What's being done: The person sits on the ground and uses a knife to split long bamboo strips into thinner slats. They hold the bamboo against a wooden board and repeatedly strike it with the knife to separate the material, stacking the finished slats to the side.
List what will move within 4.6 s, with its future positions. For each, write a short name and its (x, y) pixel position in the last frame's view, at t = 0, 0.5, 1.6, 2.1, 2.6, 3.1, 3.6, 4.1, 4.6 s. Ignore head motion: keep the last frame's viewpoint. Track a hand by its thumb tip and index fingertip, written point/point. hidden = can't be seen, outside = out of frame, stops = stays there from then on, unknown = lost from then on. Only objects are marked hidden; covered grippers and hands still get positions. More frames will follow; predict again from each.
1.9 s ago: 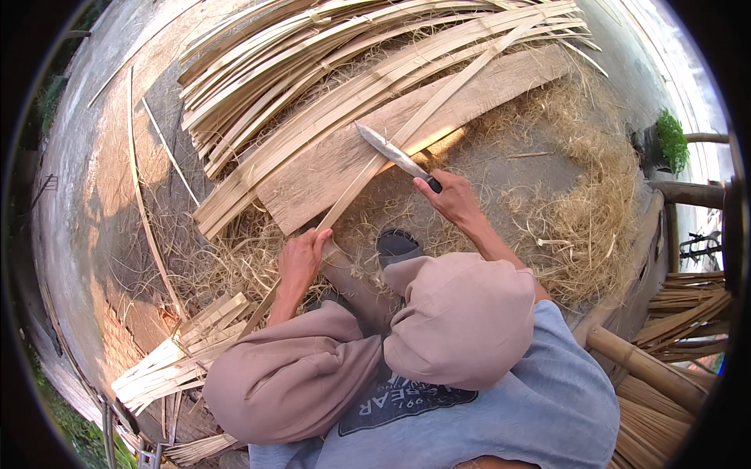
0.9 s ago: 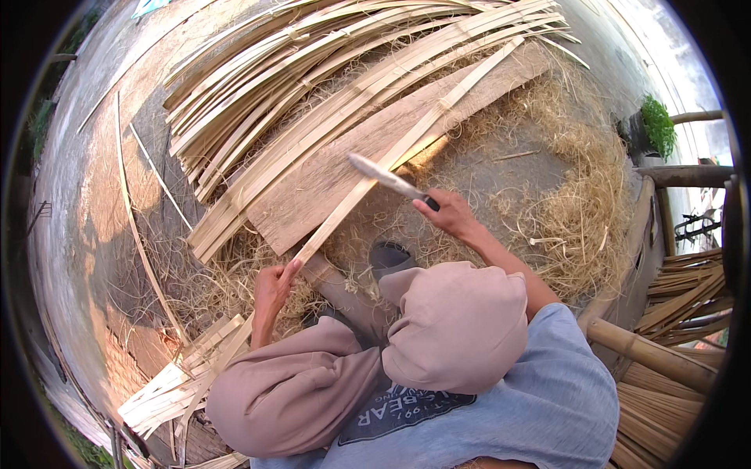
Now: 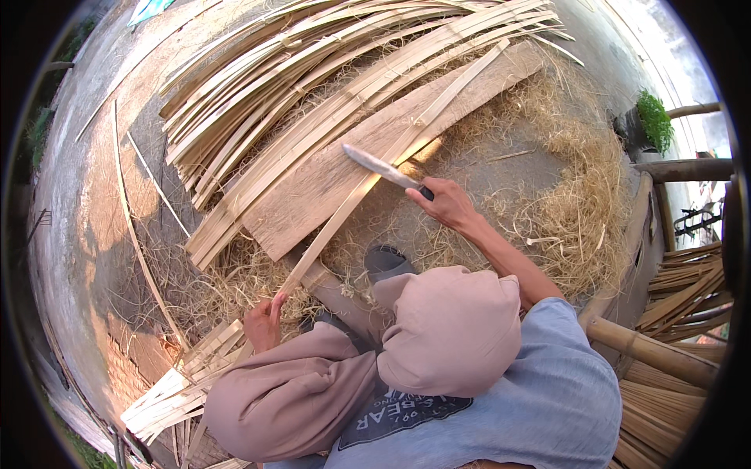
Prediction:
knife with black handle: (390, 172) (494, 125) (495, 110) (414, 145) (399, 155) (458, 122) (364, 223) (380, 192) (426, 131)
long bamboo strip: (358, 195) (362, 203) (355, 204) (351, 198) (347, 201) (353, 203) (346, 209) (354, 206) (348, 207)
left hand: (281, 294)/(276, 312) (279, 304)/(275, 309) (267, 307)/(267, 302) (303, 256)/(300, 263) (301, 258)/(304, 274) (279, 301)/(284, 312) (315, 267)/(307, 255) (315, 271)/(304, 258) (299, 291)/(287, 280)
right hand: (421, 176)/(440, 188) (475, 133)/(481, 157) (489, 118)/(495, 143) (431, 169)/(447, 178) (414, 184)/(432, 196) (451, 142)/(464, 163) (394, 239)/(410, 229) (410, 193)/(431, 201) (427, 157)/(445, 171)

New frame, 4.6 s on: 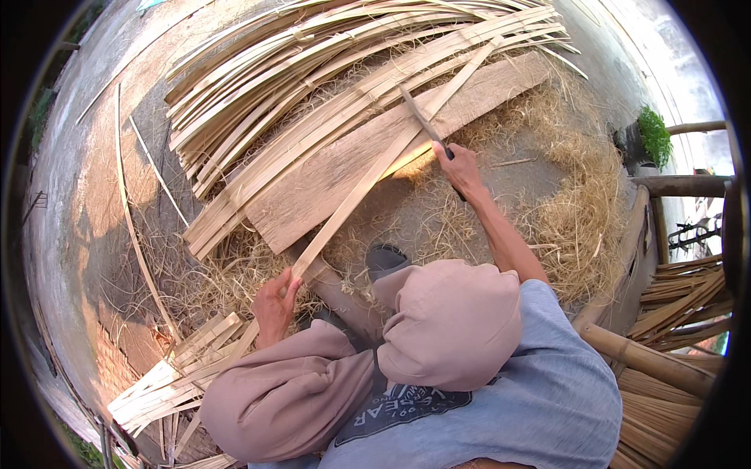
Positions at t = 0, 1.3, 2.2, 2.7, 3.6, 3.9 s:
knife with black handle: (432, 134) (419, 149) (372, 181) (378, 204) (453, 110) (447, 128)
long bamboo strip: (351, 204) (319, 239) (320, 236) (325, 234) (300, 264) (312, 255)
left hand: (298, 286)/(287, 275) (275, 289)/(273, 314) (286, 278)/(282, 293) (295, 272)/(286, 284) (265, 317)/(263, 323) (284, 296)/(280, 289)
right hand: (431, 158)/(448, 173) (431, 179)/(447, 188) (395, 203)/(412, 211) (412, 201)/(433, 210) (467, 122)/(482, 140) (457, 137)/(473, 154)

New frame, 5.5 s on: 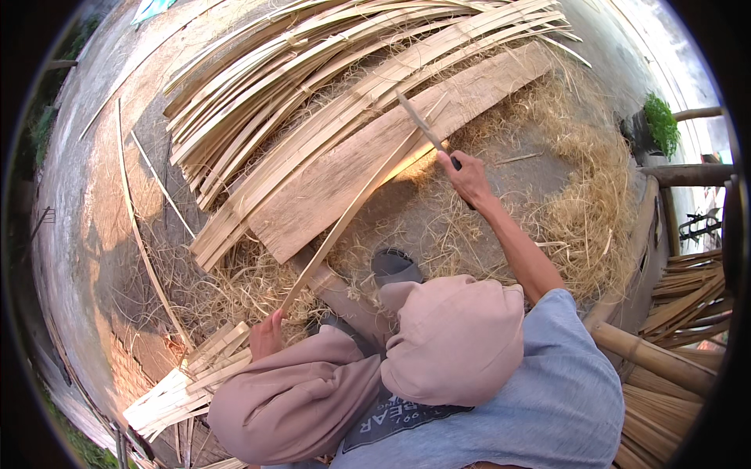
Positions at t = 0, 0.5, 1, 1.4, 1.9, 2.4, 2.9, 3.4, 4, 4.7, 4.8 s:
knife with black handle: (432, 138) (467, 133) (386, 189) (448, 139) (456, 143) (448, 146) (466, 141) (439, 136) (475, 135) (444, 141) (386, 180)
long bamboo strip: (305, 277) (303, 275) (316, 254) (314, 266) (309, 269) (299, 278) (304, 280) (304, 276) (311, 279) (314, 272) (316, 266)
left hand: (276, 312)/(280, 314) (270, 316)/(274, 321) (294, 277)/(294, 287) (288, 294)/(290, 297) (305, 282)/(300, 269) (290, 298)/(280, 284) (299, 298)/(290, 286) (297, 302)/(286, 290) (300, 302)/(292, 289) (298, 313)/(285, 295) (310, 291)/(300, 275)
right hand: (448, 155)/(461, 173) (462, 153)/(474, 171) (412, 204)/(433, 204) (457, 153)/(472, 171) (451, 170)/(464, 190) (458, 164)/(471, 178) (454, 162)/(469, 180) (448, 162)/(464, 176) (470, 156)/(483, 174) (437, 151)/(450, 172) (402, 201)/(419, 211)

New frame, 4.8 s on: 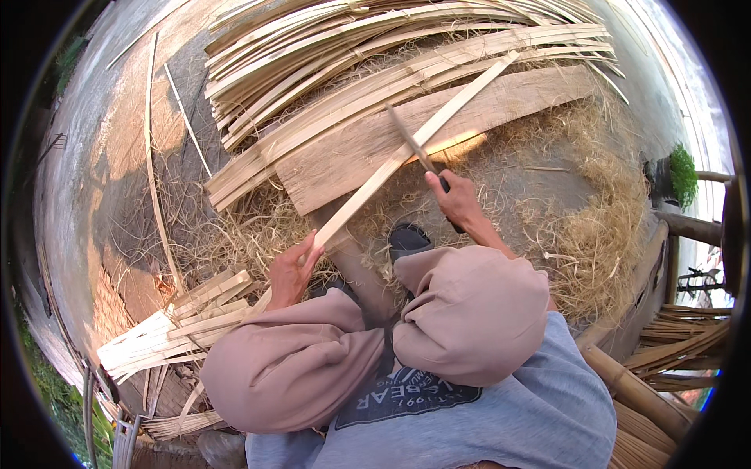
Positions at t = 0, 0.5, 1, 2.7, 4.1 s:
knife with black handle: (421, 156) (424, 152) (458, 128) (495, 114) (481, 151)
long bamboo strip: (332, 227) (351, 206) (351, 207) (319, 215) (177, 365)
left hand: (321, 252)/(313, 234) (330, 230)/(327, 223) (335, 234)/(324, 235) (271, 271)/(264, 265) (256, 299)/(268, 290)
right hand: (434, 179)/(447, 194) (443, 177)/(458, 192) (467, 146)/(477, 168) (498, 134)/(510, 154) (308, 276)/(305, 264)

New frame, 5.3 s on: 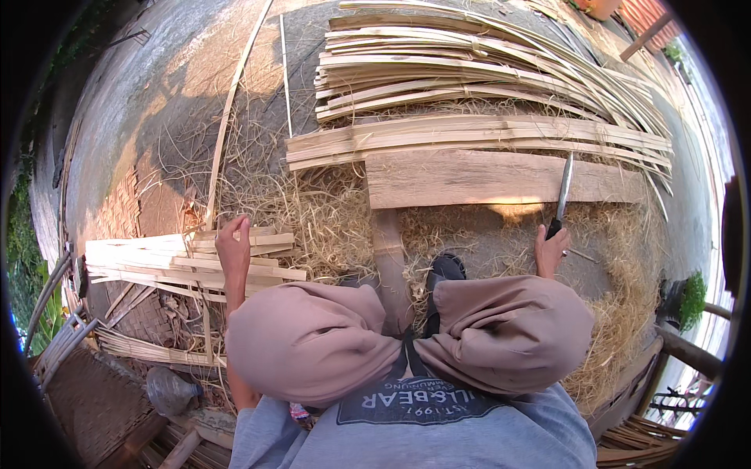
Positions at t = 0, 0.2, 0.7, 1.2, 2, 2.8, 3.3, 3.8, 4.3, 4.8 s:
knife with black handle: (562, 199) (558, 200) (555, 194) (558, 209) (516, 191) (549, 188) (433, 230) (559, 179) (410, 251) (529, 196)
long bamboo strip: (481, 143) (484, 139) (523, 141) (514, 164) (511, 179) (479, 186) (469, 192) (466, 197) (476, 194) (482, 194)
left hand: (248, 222)/(244, 217) (315, 161)/(310, 148) (321, 150)/(313, 150) (355, 211)/(334, 220) (338, 242)/(322, 255) (267, 269)/(256, 282) (334, 253)/(316, 258) (307, 266)/(297, 263) (372, 242)/(365, 227) (340, 247)/(334, 242)
right hand: (548, 230)/(568, 225) (542, 234)/(559, 231) (539, 229)/(550, 234) (545, 216)/(539, 232) (526, 216)/(529, 234) (538, 215)/(542, 231) (460, 256)/(478, 261) (559, 207)/(561, 226) (443, 267)/(458, 269) (530, 225)/(536, 242)

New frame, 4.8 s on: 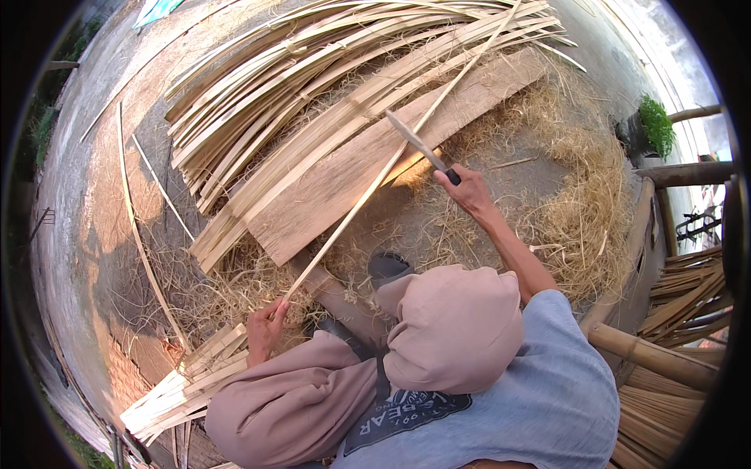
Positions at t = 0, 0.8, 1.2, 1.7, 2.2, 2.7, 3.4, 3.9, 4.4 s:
knife with black handle: (424, 149) (484, 110) (416, 161) (415, 170) (424, 137) (393, 177) (387, 188) (345, 260) (389, 186)
long bamboo strip: (386, 171) (365, 176) (367, 162) (365, 168) (385, 160) (381, 166) (385, 165) (376, 173) (378, 173)
left hand: (286, 306)/(281, 302) (251, 345)/(255, 348) (246, 331)/(254, 340) (246, 327)/(250, 336) (310, 262)/(312, 290) (318, 262)/(313, 284) (309, 281)/(306, 304) (315, 284)/(302, 269) (289, 306)/(282, 295)
right hand: (440, 176)/(459, 184) (467, 121)/(475, 139) (424, 164)/(427, 183) (410, 188)/(411, 206) (434, 162)/(449, 158) (415, 197)/(432, 199) (415, 198)/(434, 201) (380, 259)/(397, 252) (417, 189)/(436, 198)

